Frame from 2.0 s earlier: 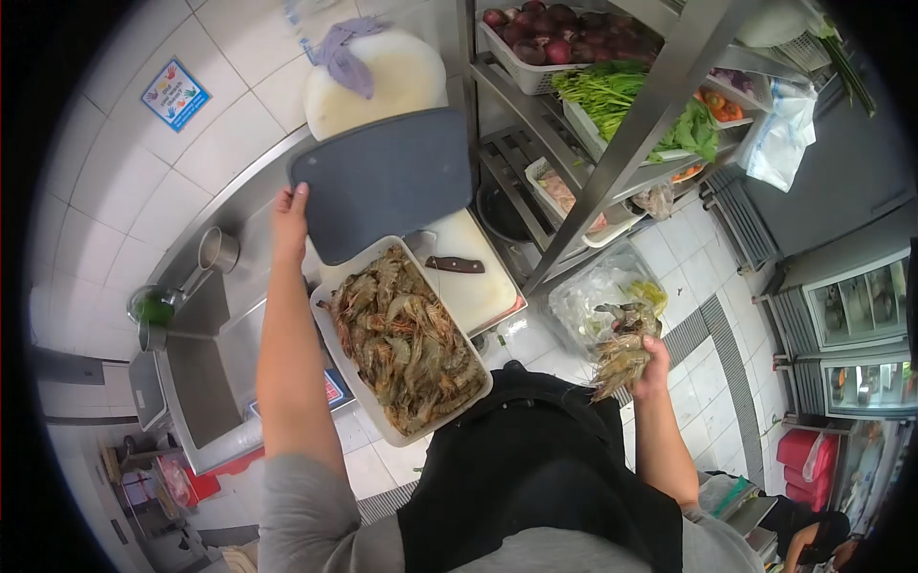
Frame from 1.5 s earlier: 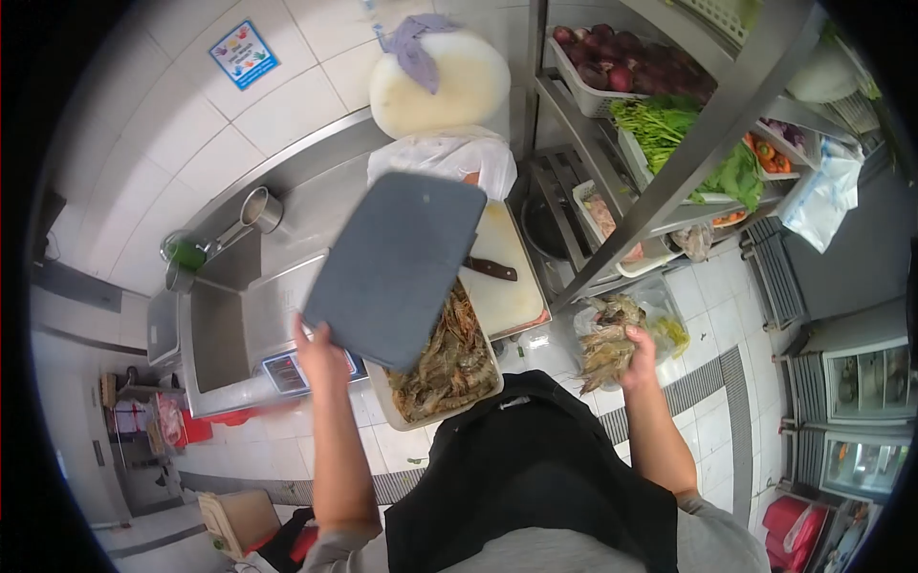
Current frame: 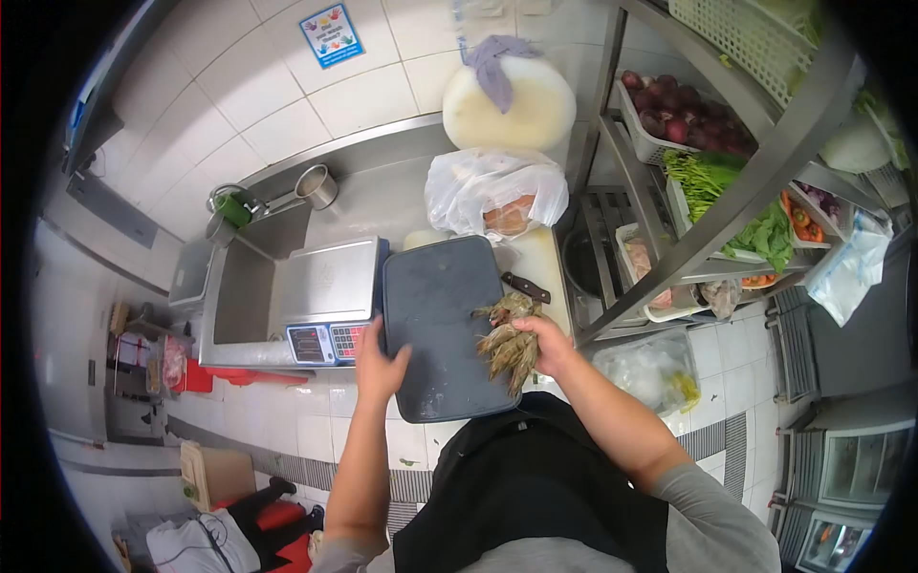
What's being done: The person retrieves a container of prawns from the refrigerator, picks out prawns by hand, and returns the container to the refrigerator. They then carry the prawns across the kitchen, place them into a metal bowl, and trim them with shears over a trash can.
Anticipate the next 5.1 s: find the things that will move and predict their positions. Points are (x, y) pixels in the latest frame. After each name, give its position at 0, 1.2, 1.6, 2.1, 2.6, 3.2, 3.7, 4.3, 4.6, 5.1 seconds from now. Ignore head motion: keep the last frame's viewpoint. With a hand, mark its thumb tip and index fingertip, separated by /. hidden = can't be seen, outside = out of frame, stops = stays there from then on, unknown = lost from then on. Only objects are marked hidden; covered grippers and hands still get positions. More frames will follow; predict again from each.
gray plastic lid: (449, 328) (450, 326) (452, 329) (444, 330) (477, 422) (672, 426) (837, 380) (887, 308) (901, 262) hidden
clear plastic container of prawns: (450, 338) (437, 332) (444, 336) (444, 355) (504, 475) (708, 462) (861, 399) (904, 328) hidden hidden
handful of raw prawns: (509, 341) (519, 345) (597, 397) (637, 451) (697, 562) (758, 552) (763, 561) (838, 476) (837, 468) (846, 430)
left hand: (407, 346)/(380, 319) (409, 327)/(382, 303) (407, 404)/(423, 384) (400, 395)/(415, 377) (411, 489)/(418, 457) (609, 468)/(613, 443) (813, 387)/(812, 375) (874, 317)/(869, 310) (892, 270)/(884, 263) unknown
right hand: (516, 320)/(500, 314) (532, 325)/(515, 316) (625, 385)/(611, 362) (665, 448)/(654, 419) (716, 563)/(717, 543) (773, 555)/(774, 541) (772, 567)/(774, 559) (846, 479)/(845, 472) (844, 469)/(843, 462) (854, 432)/(852, 426)

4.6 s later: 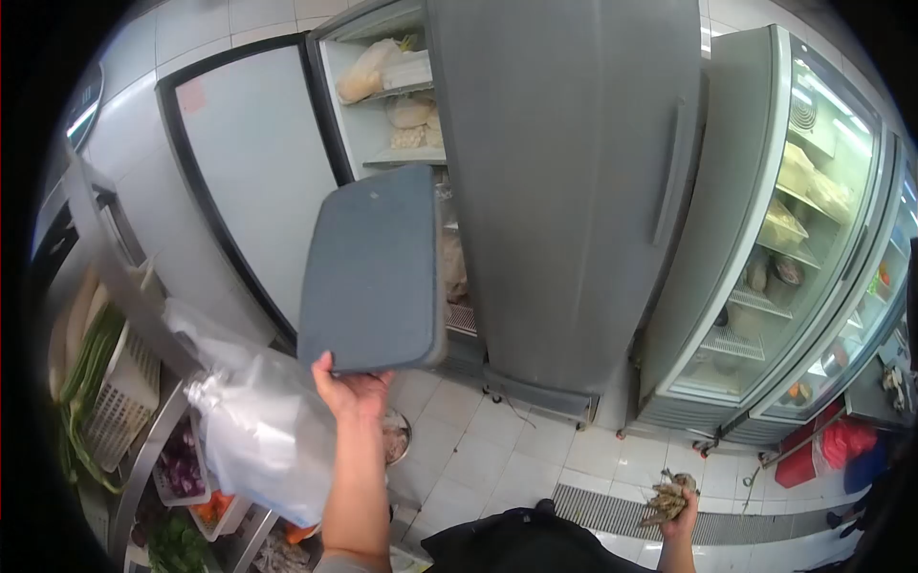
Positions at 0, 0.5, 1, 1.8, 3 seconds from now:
gray plastic lid: (370, 269) (354, 145) (355, 74) (397, 27) hidden
clear plastic container of prawns: (380, 282) (366, 163) (362, 90) (404, 41) hidden
handful of raw prawns: (670, 499) (648, 423) (594, 395) (586, 407) (615, 485)
refrigerator door: (255, 186) (255, 186) (255, 186) (255, 186) (337, 198)
left hand: (327, 349)/(346, 330) (317, 191)/(331, 194) (316, 97)/(334, 102) (395, 39)/(388, 49) (477, 380)/(477, 377)
right hand: (687, 483)/(678, 473) (664, 404)/(655, 398) (610, 380)/(603, 373) (604, 398)/(600, 390) (635, 483)/(635, 474)

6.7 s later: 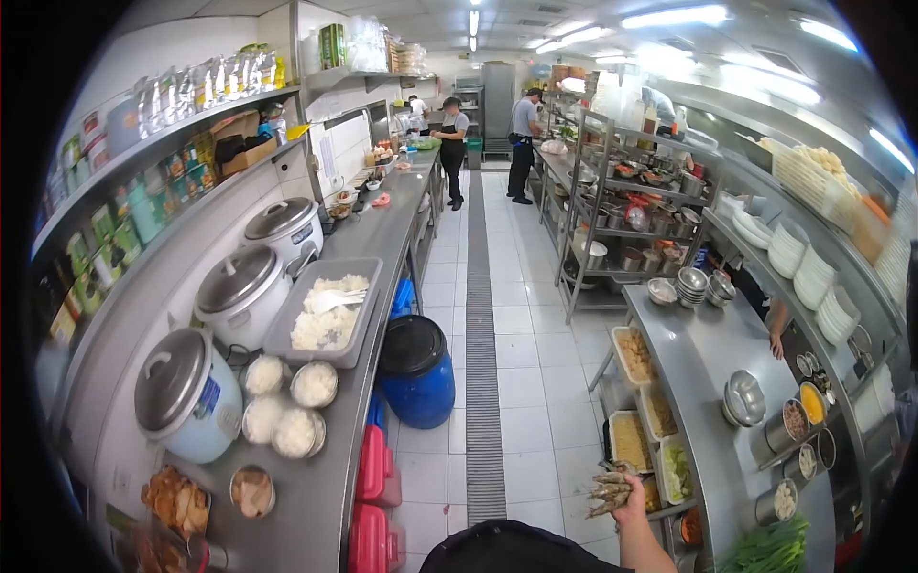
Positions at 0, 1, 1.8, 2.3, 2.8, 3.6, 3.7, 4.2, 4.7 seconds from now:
handful of raw prawns: (611, 490) (538, 265) (535, 232) (504, 184) (528, 207) (502, 154) (503, 152) (496, 143) (489, 140)
left hand: outside (415, 396)/(413, 404) (424, 263)/(423, 265) (432, 245)/(430, 251) (442, 183)/(440, 185) (447, 188)/(446, 192) (447, 181)/(445, 184) (454, 174)/(452, 178) (457, 157)/(456, 160)
right hand: (627, 472)/(617, 465) (543, 254)/(537, 255) (540, 224)/(533, 227) (507, 179)/(505, 180) (532, 202)/(529, 205) (504, 151)/(504, 153) (505, 149)/(505, 151) (497, 140)/(495, 142) (490, 137)/(488, 139)

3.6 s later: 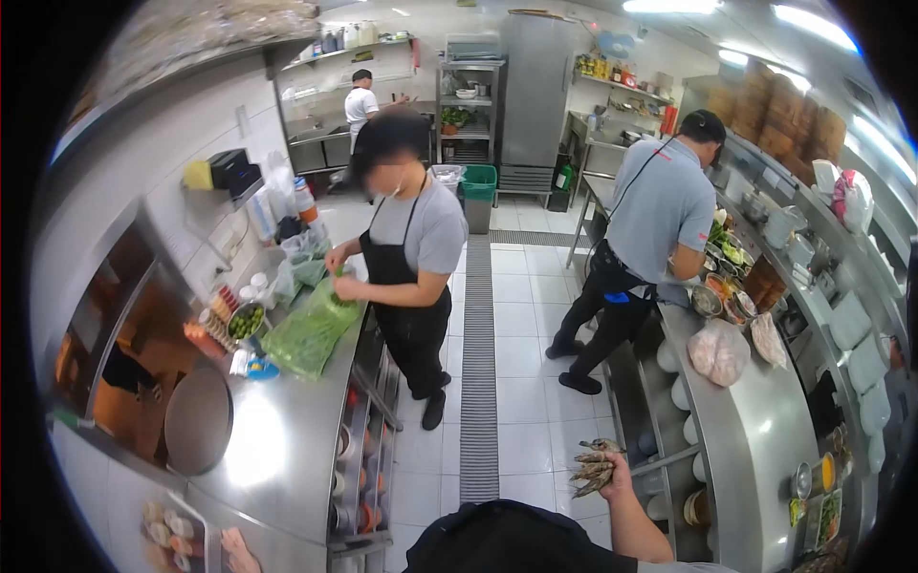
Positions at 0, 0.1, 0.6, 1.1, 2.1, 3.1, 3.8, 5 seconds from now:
handful of raw prawns: (595, 468) (599, 450) (563, 322) (529, 254) (539, 183) (582, 205) (549, 219) (616, 219)
left hand: (397, 564)/(394, 561) (392, 520)/(390, 515) (415, 451)/(410, 455) (429, 314)/(427, 319) (446, 206)/(442, 208) (589, 163)/(595, 167) (643, 224)/(640, 231) (651, 208)/(654, 210)
right hand: (607, 451)/(601, 444) (610, 433)/(604, 426) (568, 307)/(558, 307) (533, 244)/(525, 245) (543, 178)/(538, 181) (590, 206)/(591, 210) (554, 222)/(557, 229) (624, 220)/(627, 226)

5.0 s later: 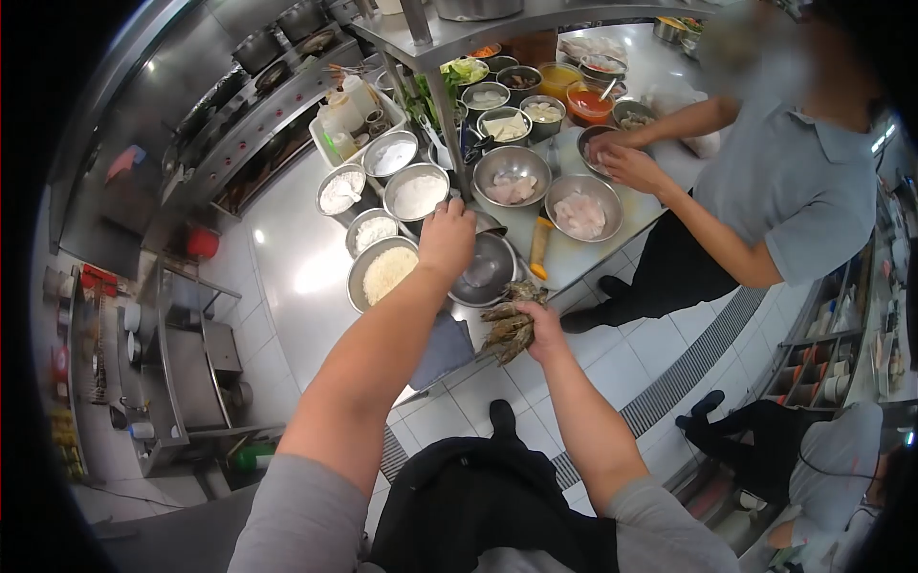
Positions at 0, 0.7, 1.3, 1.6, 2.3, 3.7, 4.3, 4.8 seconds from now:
handful of raw prawns: (511, 324) (518, 336) (271, 434) (248, 448) (217, 440) (188, 314) (197, 293) (207, 294)
metal bowl: (470, 229) (364, 278) (283, 430) (246, 446) (213, 439) (190, 315) (198, 294) (208, 295)
left hand: (464, 229)/(465, 220) (318, 288)/(316, 287) (266, 440)/(264, 418) (237, 460)/(233, 439) (216, 457)/(211, 450) (190, 329)/(196, 331) (195, 306)/(199, 302) (203, 306)/(207, 304)
right hand: (520, 299)/(516, 290) (522, 312)/(514, 297) (266, 435)/(260, 408) (217, 445)/(206, 426) (209, 305)/(219, 308) (490, 135)/(502, 135) (502, 130)/(519, 124) (452, 131)/(470, 121)

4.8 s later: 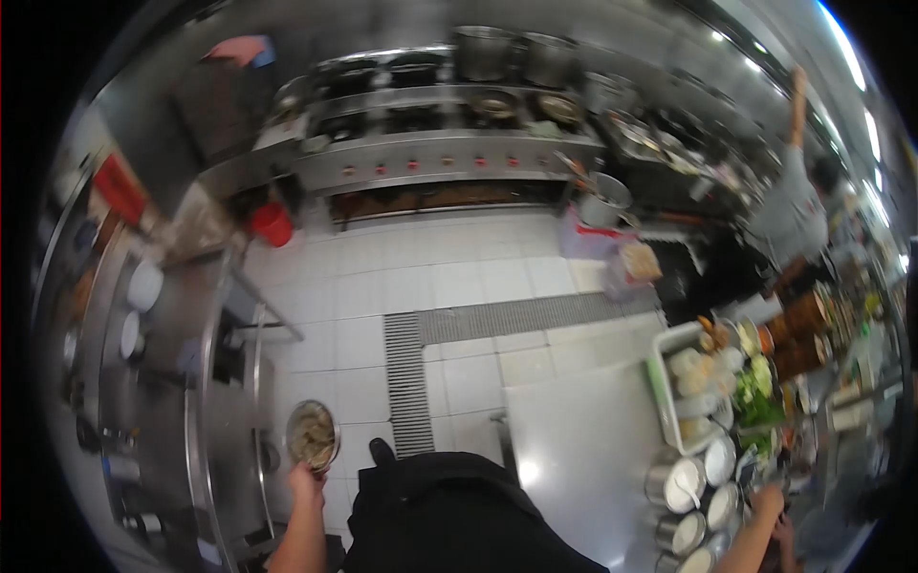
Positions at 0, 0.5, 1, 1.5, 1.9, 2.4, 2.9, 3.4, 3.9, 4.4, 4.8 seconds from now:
handful of raw prawns: (313, 437) (269, 371) (239, 324) (205, 303) (189, 289) (175, 269) stops
metal bowl: (313, 435) (275, 371) (243, 328) (208, 307) (193, 293) (178, 279) stops
black-handled kitchen shears: hidden hidden hidden (281, 209) (331, 200) (289, 188) (258, 179) (251, 172) (172, 183) (162, 185) (162, 188)
single raw prawn: hidden hidden hidden hidden hidden hidden hidden (168, 276) (153, 218) stops
left hand: (307, 459)/(310, 451) (260, 394)/(258, 384) (231, 341)/(228, 336) (199, 314)/(198, 314) (186, 295)/(185, 301) (182, 263)/(169, 266) (180, 271)/(169, 285) (171, 268)/(167, 280) (152, 219)/(152, 221) (151, 209)/(149, 212) (155, 211)/(152, 213)
right hand: (754, 492)/(765, 489) (710, 420)/(720, 410) (558, 243)/(562, 250) (276, 213)/(286, 208) (323, 204)/(338, 204) (314, 183)/(323, 179) (251, 184)/(257, 185) (247, 176)/(251, 177) (172, 183)/(172, 190) (161, 179)/(164, 192) (160, 183)/(163, 194)

